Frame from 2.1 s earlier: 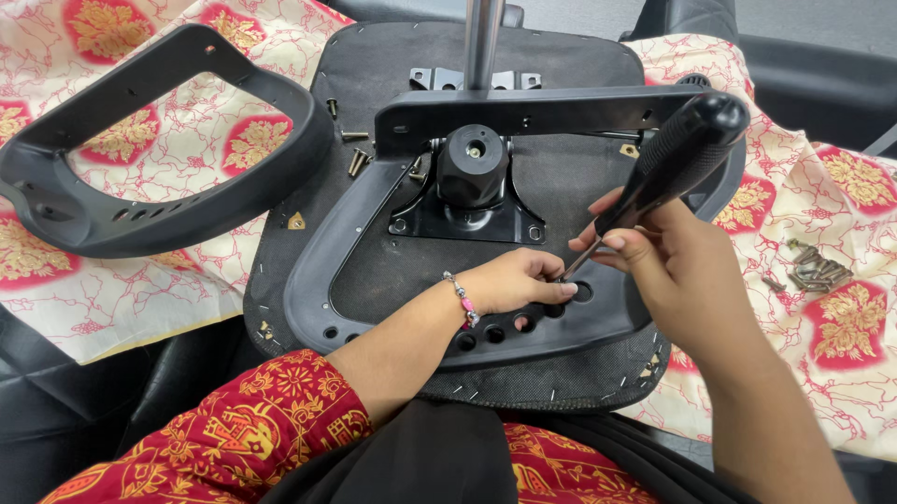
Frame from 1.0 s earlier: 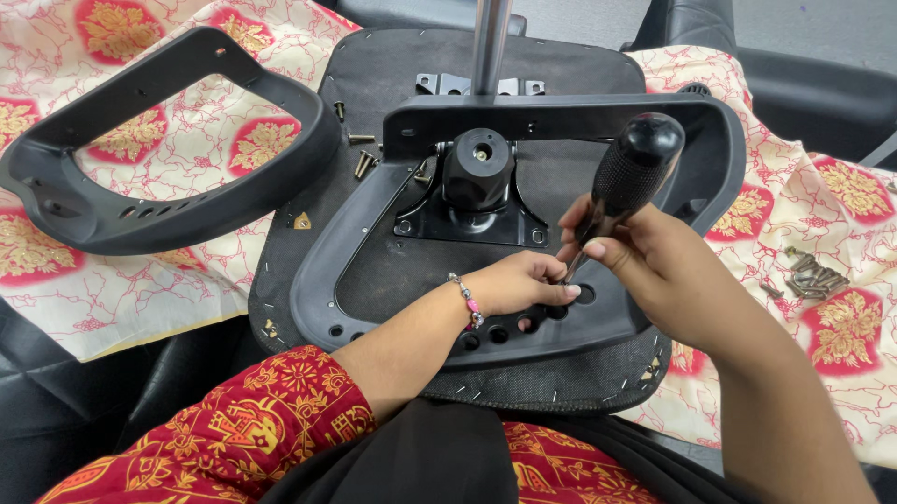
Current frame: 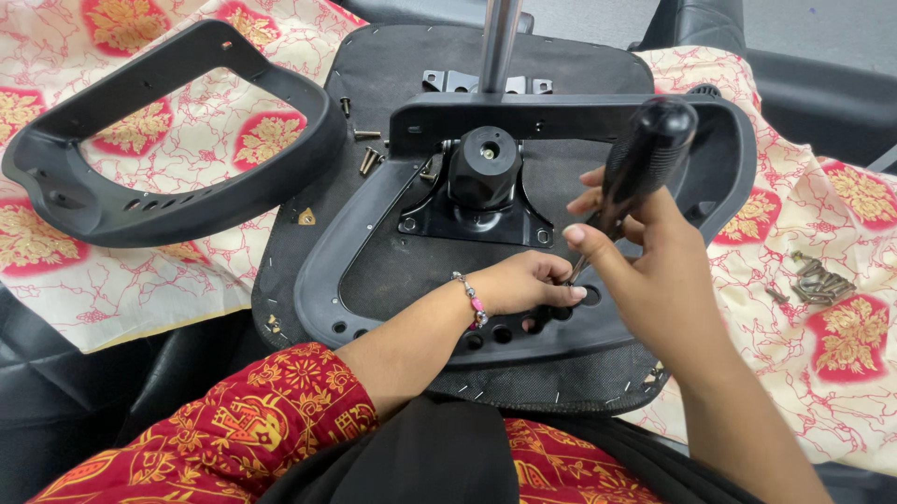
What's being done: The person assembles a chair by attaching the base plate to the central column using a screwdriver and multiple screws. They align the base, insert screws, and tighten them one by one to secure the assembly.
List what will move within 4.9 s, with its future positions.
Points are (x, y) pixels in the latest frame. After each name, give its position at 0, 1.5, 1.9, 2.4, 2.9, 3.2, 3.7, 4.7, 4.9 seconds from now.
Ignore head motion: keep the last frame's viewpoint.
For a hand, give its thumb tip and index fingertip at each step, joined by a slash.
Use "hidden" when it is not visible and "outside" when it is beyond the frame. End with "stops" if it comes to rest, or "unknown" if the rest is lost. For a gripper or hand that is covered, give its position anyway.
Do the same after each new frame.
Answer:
black-handled screwdriver: (626, 189) (661, 240) (626, 198) (622, 194) (658, 200) (652, 198) (594, 192) (618, 190) (652, 187)
left hand: (586, 297)/(559, 302) (578, 308)/(574, 308) (582, 310)/(572, 311) (582, 311)/(577, 307) (586, 313)/(556, 316) (590, 307)/(565, 313) (582, 302)/(586, 292) stops
right hand: (577, 231)/(597, 188) (593, 239)/(606, 253) (582, 228)/(580, 229) (613, 228)/(584, 222) (612, 227)/(608, 228) (598, 227)/(621, 224) (551, 237)/(568, 215) (602, 228)/(586, 217) (627, 221)/(608, 209)

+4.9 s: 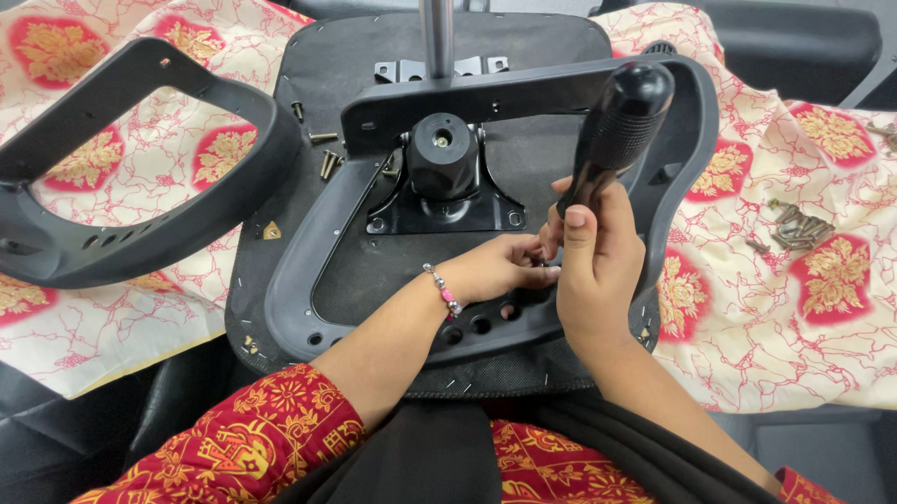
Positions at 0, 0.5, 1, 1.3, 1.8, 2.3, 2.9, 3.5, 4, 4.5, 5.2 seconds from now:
black-handled screwdriver: (600, 161) (582, 165) (579, 180) (582, 171) (528, 186) (565, 162) (582, 172) (621, 167) (589, 173) (563, 159) (554, 192)
right hand: (577, 201)/(561, 188) (558, 207)/(559, 192) (535, 215)/(569, 208) (545, 213)/(555, 181) (520, 225)/(530, 201) (530, 195)/(553, 204) (527, 220)/(518, 232) (561, 160)/(564, 221) (535, 232)/(514, 230) (508, 244)/(487, 252) (508, 196)/(504, 192)

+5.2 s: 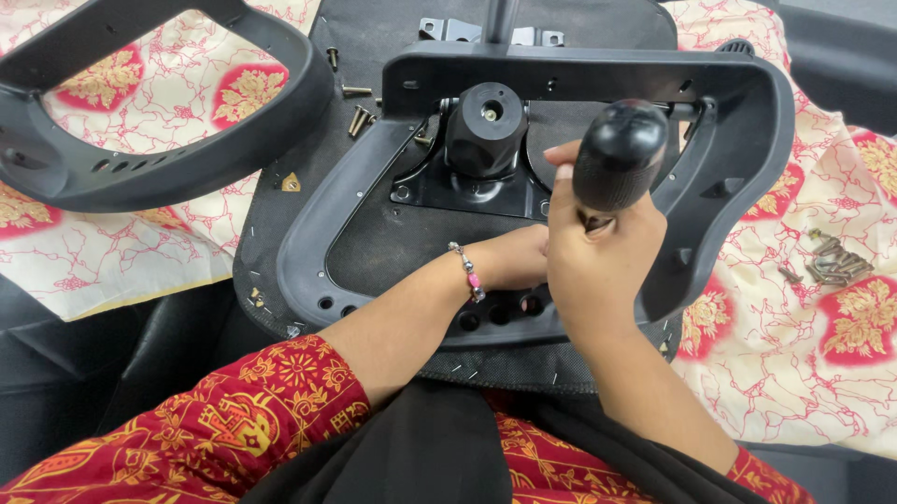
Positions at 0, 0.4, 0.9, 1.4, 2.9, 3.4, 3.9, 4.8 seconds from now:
black-handled screwdriver: (611, 182) (566, 191) (589, 195) (580, 175) (566, 233) (552, 202) (541, 191) (556, 232)
left hand: (580, 271)/(580, 276) (596, 270)/(595, 257) (578, 309)/(597, 281) (589, 273)/(590, 261) (569, 262)/(573, 267) (554, 267)/(565, 264) (570, 255)/(576, 262) (584, 257)/(578, 259)
right hand: (561, 179)/(557, 174) (535, 241)/(510, 225) (555, 284)/(536, 292) (528, 239)/(518, 224) (531, 212)/(538, 197) (548, 217)/(538, 184) (529, 218)/(543, 179) (563, 193)/(567, 190)

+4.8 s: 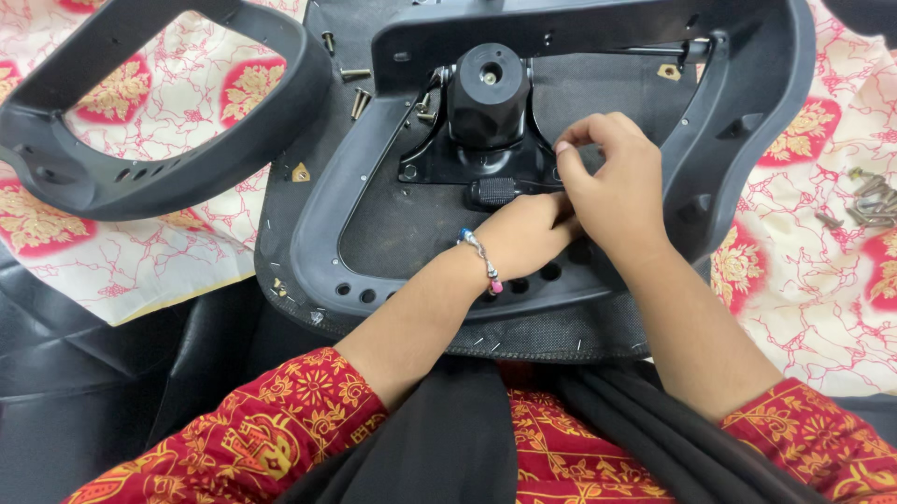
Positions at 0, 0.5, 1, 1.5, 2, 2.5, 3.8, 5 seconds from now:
black-handled screwdriver: (516, 193) (516, 193) (516, 193) (516, 193) (516, 193) (516, 193) (564, 192) (644, 157)
black plastic loop armrest: (575, 28) (586, 3) outside (865, 31) outside outside outside outside
left hand: (594, 216)/(590, 219) (606, 230)/(566, 243) (599, 237)/(554, 228) (636, 223)/(604, 197) (719, 184)/(741, 168) (642, 225)/(680, 149) (608, 202)/(635, 163) (626, 165)/(613, 139)
right hand: (563, 148)/(568, 143) (764, 92)/outside (740, 158)/(696, 145) (829, 200)/(794, 169) outside/(878, 202) (892, 259)/(852, 228) outside/(896, 193) (570, 225)/(575, 179)

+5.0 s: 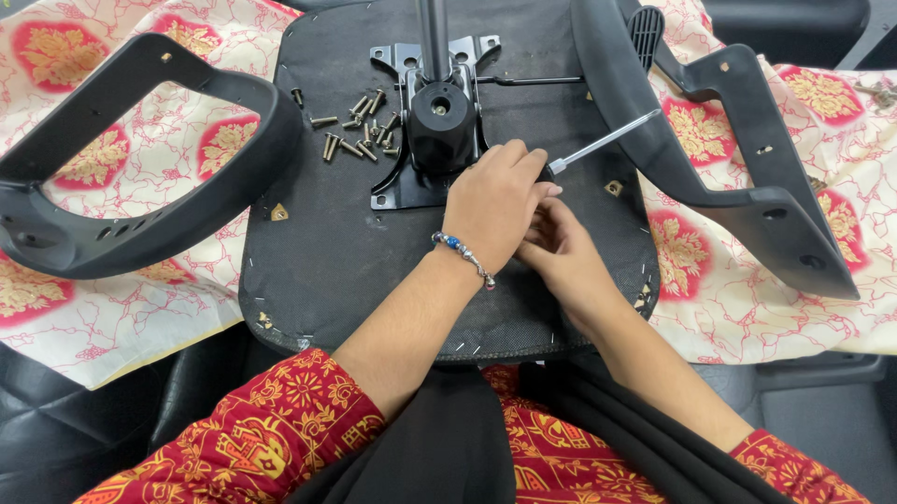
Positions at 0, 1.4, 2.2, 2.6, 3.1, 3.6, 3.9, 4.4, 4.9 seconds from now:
black-handled screwdriver: (549, 171) (541, 198) (586, 225) (528, 229) (506, 238) (511, 234) (515, 231) (526, 227) (525, 224)
black metal base plate with column: (440, 126) (440, 126) (440, 126) (431, 132) (437, 134) (437, 131) (442, 130) (447, 134) (447, 144)
left hand: (554, 187)/(540, 166) (572, 185)/(548, 183) (451, 168)/(431, 189) (448, 190)/(402, 160) (446, 205)/(395, 161) (421, 214)/(396, 168) (425, 213)/(398, 170) (428, 214)/(395, 172) (398, 218)/(386, 163)
right hand: (514, 243)/(515, 203) (556, 157)/(575, 130) (561, 160)/(546, 162) (507, 172)/(508, 172) (497, 173)/(506, 174) (509, 172)/(514, 180) (519, 166)/(530, 185) (544, 157)/(542, 177) (550, 160)/(550, 181)

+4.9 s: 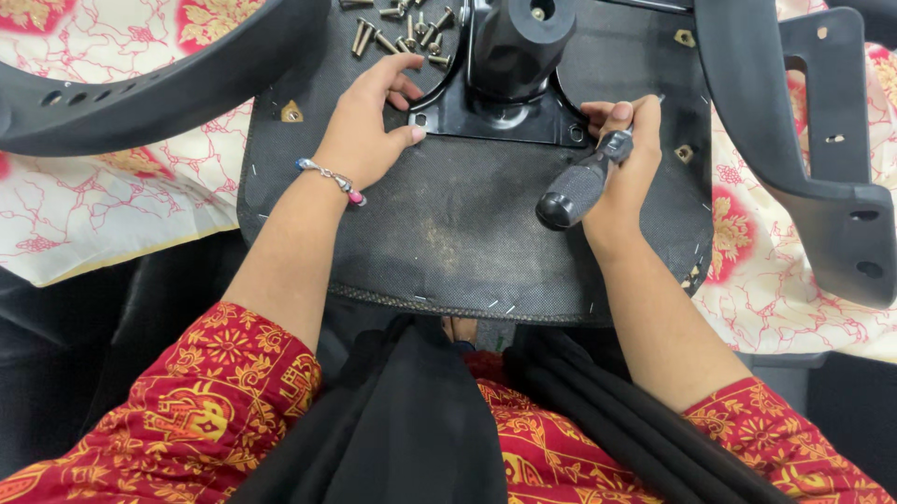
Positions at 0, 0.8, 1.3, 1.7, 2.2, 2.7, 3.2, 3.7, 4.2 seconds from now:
black-handled screwdriver: (596, 168) (583, 155) (581, 150) (584, 147) (583, 146) (583, 134) (581, 167) (642, 120) (647, 128)
left hand: (421, 138)/(419, 65) (443, 137)/(432, 85) (446, 140)/(434, 91) (442, 143)/(438, 97) (436, 145)/(438, 101) (442, 143)/(437, 99) (447, 141)/(430, 103) (442, 139)/(425, 112) (440, 135)/(426, 113)
right hand: (624, 97)/(610, 124) (615, 94)/(606, 116) (619, 93)/(613, 121) (620, 90)/(616, 120) (617, 95)/(616, 124) (622, 119)/(623, 97) (604, 119)/(607, 114) (645, 165)/(651, 193) (664, 176)/(668, 175)

